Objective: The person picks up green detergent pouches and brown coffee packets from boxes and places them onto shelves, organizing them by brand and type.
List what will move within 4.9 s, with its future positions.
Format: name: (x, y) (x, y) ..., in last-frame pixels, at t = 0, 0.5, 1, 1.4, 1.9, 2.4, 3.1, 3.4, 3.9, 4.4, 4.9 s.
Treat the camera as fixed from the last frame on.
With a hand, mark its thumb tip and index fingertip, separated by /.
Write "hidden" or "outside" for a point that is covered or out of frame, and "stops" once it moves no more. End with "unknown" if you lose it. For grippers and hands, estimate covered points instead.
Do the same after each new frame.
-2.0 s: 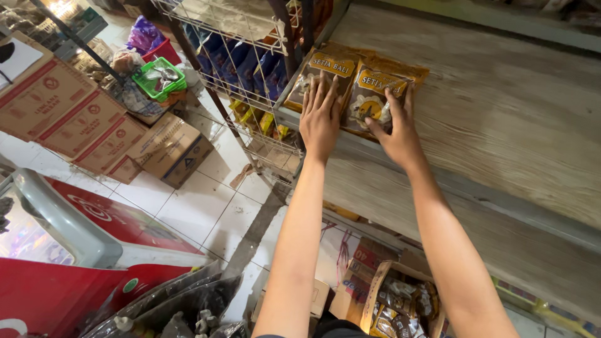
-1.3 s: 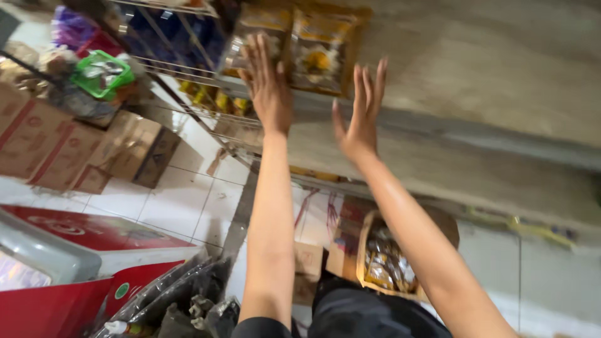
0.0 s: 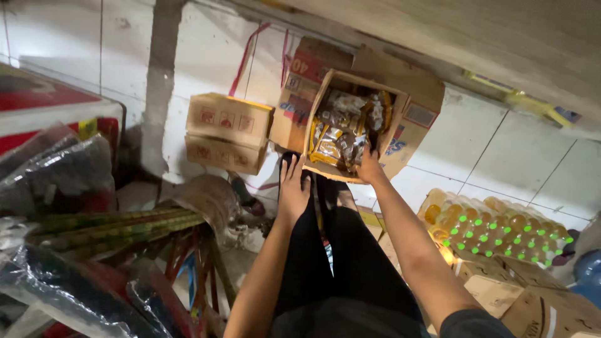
brown and yellow Setia Bali coffee packet: (336, 148) (337, 171) (339, 251) hidden hidden hidden hidden hidden hidden hidden hidden
left hand: (309, 180)/(303, 157) (321, 185)/(311, 154) (305, 171)/(327, 158) (341, 253)/(332, 202) outside/(375, 317) outside/(403, 316) outside/(345, 269) (292, 328)/(277, 320) (292, 207)/(317, 197) (303, 229)/(319, 186) (301, 280)/(318, 199)
right hand: (352, 164)/(367, 135) (358, 165)/(359, 160) (358, 215)/(357, 211) (400, 236)/(425, 188) outside/(395, 308) (491, 301)/(486, 285) (553, 288)/(546, 262) (558, 282)/(553, 288) (531, 274)/(544, 264) outside (398, 293)/(390, 252)

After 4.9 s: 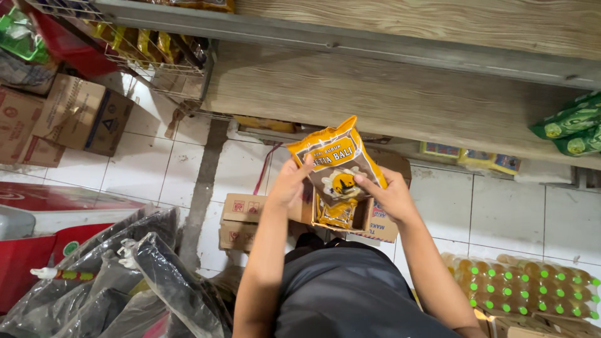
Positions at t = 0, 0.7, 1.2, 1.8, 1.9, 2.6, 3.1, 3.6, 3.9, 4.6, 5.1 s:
brown and yellow Setia Bali coffee packet: (338, 167) (349, 182) (323, 170) (293, 191) (292, 191) (286, 180) (265, 177) (243, 175) (227, 149) (223, 110) (226, 100)
brown and yellow Setia Bali coffee packet: (336, 213) (336, 213) (336, 213) (336, 213) (336, 213) (337, 182) (299, 184) (291, 165) (264, 98) outside outside
left hand: (312, 158)/(316, 140) (320, 144)/(321, 149) (302, 164)/(309, 158) (286, 190)/(285, 187) (287, 190)/(287, 187) (289, 188)/(285, 185) (277, 198)/(278, 185) (226, 175)/(237, 157) (191, 144)/(203, 127) (185, 96)/(201, 90) (191, 82)/(207, 79)
right hand: (357, 179)/(355, 172) (385, 166)/(374, 171) (357, 173)/(347, 172) (357, 180)/(361, 182) (353, 178)/(358, 181) (337, 190)/(342, 187) (291, 232)/(283, 185) (294, 185)/(306, 150) (276, 116)/(304, 72) outside outside

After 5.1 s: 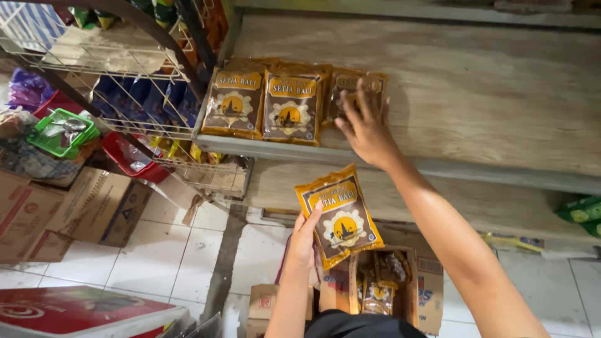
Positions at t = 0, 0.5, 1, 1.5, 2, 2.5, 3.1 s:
brown and yellow Setia Bali coffee packet: (339, 216) (358, 187) (353, 108) (351, 110) (315, 106) (315, 106) hidden
left hand: (318, 206)/(324, 200) (311, 182)/(322, 164) (302, 138)/(298, 109) (317, 136)/(305, 114) (339, 219)/(311, 202) (351, 331)/(316, 321) outside
right hand: (336, 126)/(339, 92) (372, 199)/(393, 157) (354, 126)/(382, 91) (351, 133)/(359, 99) (365, 219)/(383, 183) (364, 304)/(358, 270) outside

